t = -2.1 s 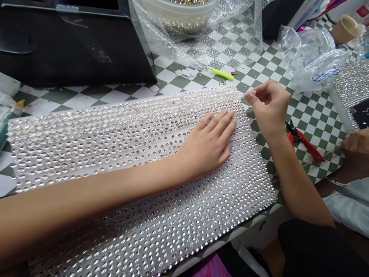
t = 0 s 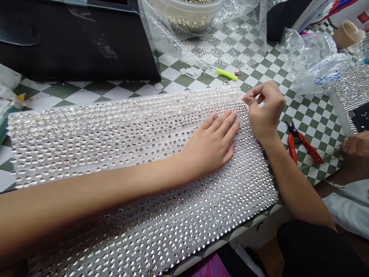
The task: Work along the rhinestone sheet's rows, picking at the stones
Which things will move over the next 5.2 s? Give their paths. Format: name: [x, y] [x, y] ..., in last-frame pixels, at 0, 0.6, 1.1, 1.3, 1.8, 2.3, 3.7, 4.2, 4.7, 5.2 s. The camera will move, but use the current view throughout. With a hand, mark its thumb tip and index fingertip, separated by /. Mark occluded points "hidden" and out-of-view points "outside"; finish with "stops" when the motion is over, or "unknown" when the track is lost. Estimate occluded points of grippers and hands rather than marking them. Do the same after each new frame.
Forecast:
thin needle-like pick: [243, 98] [251, 100] [249, 101] [249, 102] [250, 101] [249, 100] [244, 104] [246, 104] [246, 97] [245, 100]
right hand: [245, 93]/[249, 101] [254, 95]/[258, 101] [253, 95]/[257, 101] [252, 94]/[257, 102] [256, 97]/[259, 102] [253, 97]/[255, 102] [248, 99]/[249, 105] [249, 96]/[251, 105] [247, 96]/[248, 94] [243, 97]/[248, 102]

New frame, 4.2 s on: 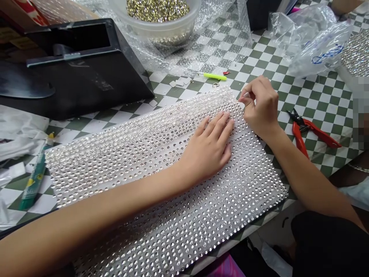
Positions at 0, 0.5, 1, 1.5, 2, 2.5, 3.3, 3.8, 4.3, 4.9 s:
left hand: [230, 143]/[232, 121] [230, 143]/[233, 120] [231, 143]/[233, 120] [231, 143]/[233, 120] [231, 143]/[233, 120] [232, 143]/[233, 119] [204, 157]/[206, 155] [1, 176]/[36, 173] outside outside
right hand: [240, 93]/[243, 102] [237, 94]/[238, 92] [234, 95]/[240, 99] [234, 95]/[241, 101] [238, 94]/[241, 101] [238, 97]/[241, 102] [239, 96]/[246, 100] [238, 100]/[247, 101] [243, 101]/[249, 100] [244, 100]/[251, 100]

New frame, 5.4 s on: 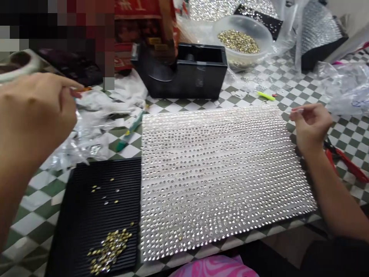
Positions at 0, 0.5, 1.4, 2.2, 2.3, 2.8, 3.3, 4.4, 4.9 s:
right hand: [291, 114]/[294, 112] [283, 115]/[283, 116] [277, 112]/[278, 118] [279, 113]/[280, 120] stops

